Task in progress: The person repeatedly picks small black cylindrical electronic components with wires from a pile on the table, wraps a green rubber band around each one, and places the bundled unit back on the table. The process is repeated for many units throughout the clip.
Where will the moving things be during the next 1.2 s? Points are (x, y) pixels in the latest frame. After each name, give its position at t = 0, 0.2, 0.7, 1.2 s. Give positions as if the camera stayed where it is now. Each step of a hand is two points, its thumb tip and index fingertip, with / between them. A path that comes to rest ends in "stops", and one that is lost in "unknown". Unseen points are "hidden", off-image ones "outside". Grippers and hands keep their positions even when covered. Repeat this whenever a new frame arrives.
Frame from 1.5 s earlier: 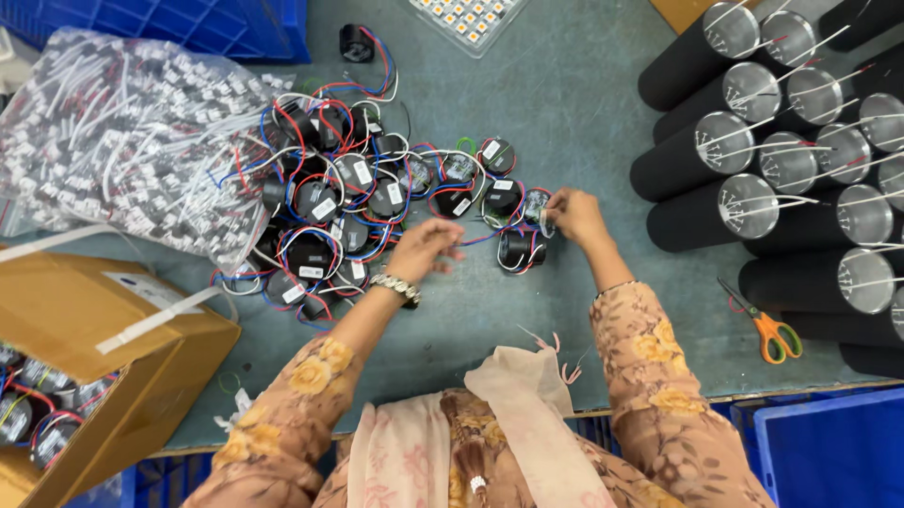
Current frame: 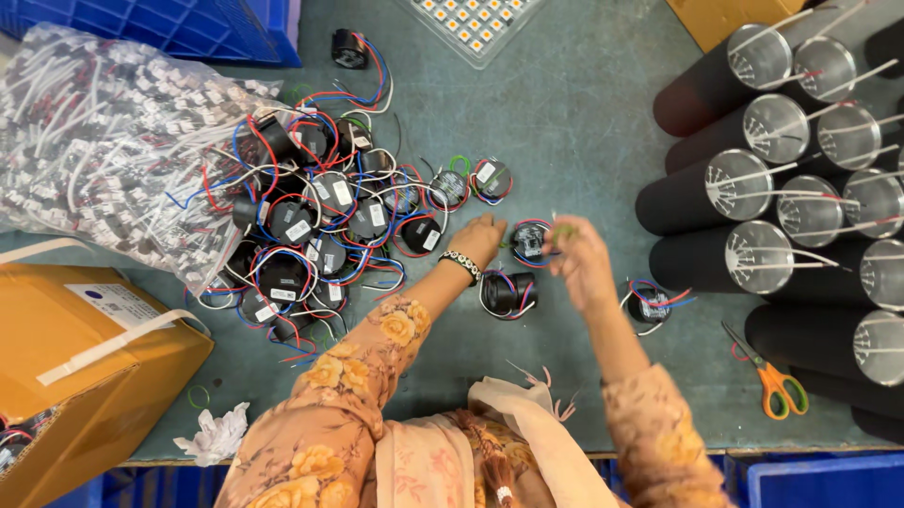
bunch of green rubber bands: hidden (484, 247) (406, 283) (424, 265)
small bunch of green rubber bands: (562, 233) (518, 162) (465, 157) (508, 161)
left hand: (496, 241)/(499, 229) (487, 254)/(484, 245) (398, 277)/(405, 275) (420, 233)/(439, 249)
right hand: (564, 242)/(559, 226) (497, 168)/(507, 161) (458, 161)/(467, 155) (513, 156)/(505, 165)

